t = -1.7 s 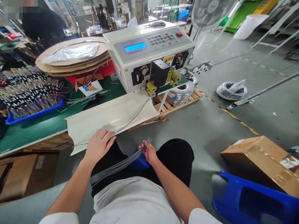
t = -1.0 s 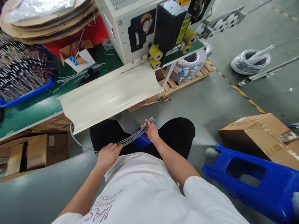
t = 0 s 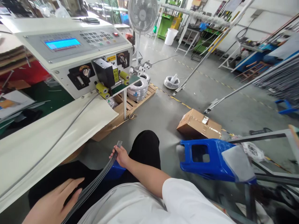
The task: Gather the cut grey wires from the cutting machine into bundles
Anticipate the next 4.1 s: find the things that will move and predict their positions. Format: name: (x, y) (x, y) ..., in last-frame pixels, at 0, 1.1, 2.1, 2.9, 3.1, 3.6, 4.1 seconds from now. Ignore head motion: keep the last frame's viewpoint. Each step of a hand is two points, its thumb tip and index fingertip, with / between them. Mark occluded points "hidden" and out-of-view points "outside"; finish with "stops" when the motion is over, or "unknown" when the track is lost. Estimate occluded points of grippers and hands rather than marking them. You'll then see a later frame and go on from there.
bundle of grey wires: (97, 181) (95, 182) (97, 180) (101, 176) (98, 179) (96, 181) (98, 178)
cut grey wire: (54, 146) (30, 150) outside hidden hidden hidden hidden
cut grey wire: hidden hidden (48, 146) (48, 146) (48, 146) (52, 147) (71, 191)
left hand: (79, 188)/(83, 177) (72, 148)/(61, 140) (85, 197)/(84, 189) (85, 169)/(87, 164) (77, 142)/(70, 131) (71, 144)/(57, 134) (68, 196)/(69, 193)

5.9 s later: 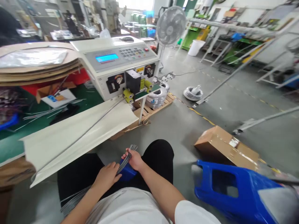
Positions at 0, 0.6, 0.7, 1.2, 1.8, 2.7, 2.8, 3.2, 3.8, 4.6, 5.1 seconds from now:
bundle of grey wires: (120, 168) (110, 177) (111, 175) (108, 178) (107, 176) (107, 180) (106, 180) (110, 177) (105, 179) stops
cut grey wire: (82, 136) (87, 133) (89, 132) (95, 164) (59, 201) hidden hidden hidden hidden hidden hidden
cut grey wire: hidden hidden hidden hidden (88, 138) (88, 138) (88, 138) (88, 138) (94, 162) (59, 198) hidden
left hand: (120, 172)/(119, 170) (97, 134)/(89, 125) (97, 137)/(89, 128) (88, 169)/(89, 165) (103, 187)/(102, 188) (122, 172)/(118, 169) (123, 171)/(120, 170) (110, 149)/(110, 140) (93, 165)/(93, 162) (95, 189)/(94, 187) (91, 194)/(92, 185)

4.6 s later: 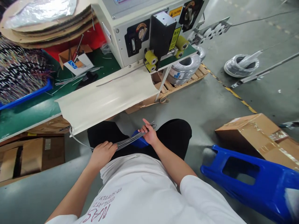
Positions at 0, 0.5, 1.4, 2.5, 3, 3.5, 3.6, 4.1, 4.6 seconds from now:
cut grey wire: (121, 76) (121, 76) (121, 76) (105, 147) hidden hidden hidden hidden hidden
cut grey wire: hidden hidden hidden hidden (102, 103) (102, 103) (102, 103) (105, 100) (109, 101)
left hand: (116, 148)/(115, 147) (113, 151)/(113, 145) (145, 134)/(142, 132) (129, 143)/(127, 144) (113, 148)/(110, 144) (110, 145)/(112, 143) (116, 141)/(119, 138) (121, 107)/(115, 93) (123, 106)/(116, 92)
right hand: (146, 125)/(144, 119) (145, 126)/(143, 121) (148, 121)/(148, 122) (150, 121)/(148, 122) (148, 122)/(148, 124) stops

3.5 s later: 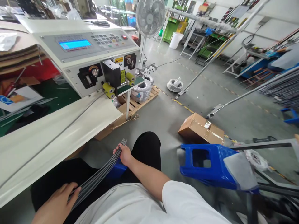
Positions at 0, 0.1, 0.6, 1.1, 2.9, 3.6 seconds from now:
cut grey wire: (54, 139) (54, 139) (58, 136) (64, 136) hidden hidden
left hand: (73, 194)/(76, 189) (81, 183)/(85, 178) (81, 139)/(71, 126) (84, 137)/(73, 124) (74, 186)/(76, 187) (78, 145)/(60, 132)

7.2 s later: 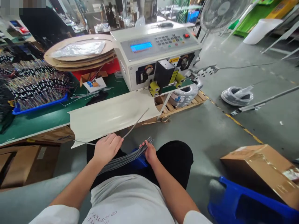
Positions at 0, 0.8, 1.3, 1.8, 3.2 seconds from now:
bundle of grey wires: (126, 159) (126, 158) (118, 161) (125, 160) (129, 156)
cut grey wire: (117, 142) (102, 163) hidden hidden hidden
cut grey wire: hidden (121, 115) (121, 115) (121, 115) (106, 159)
left hand: (122, 141)/(120, 141) (127, 158)/(125, 160) unknown

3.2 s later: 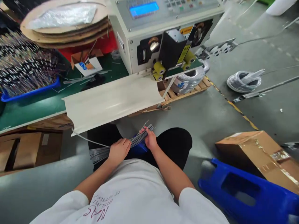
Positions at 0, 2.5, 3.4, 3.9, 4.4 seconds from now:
bundle of grey wires: (130, 143) (125, 147) stops
cut grey wire: hidden (110, 111) (105, 149) (85, 148) hidden
left hand: (130, 144)/(128, 145) (123, 117)/(119, 107) (127, 147)/(126, 148) (109, 146)/(107, 144) (111, 143)/(112, 143)

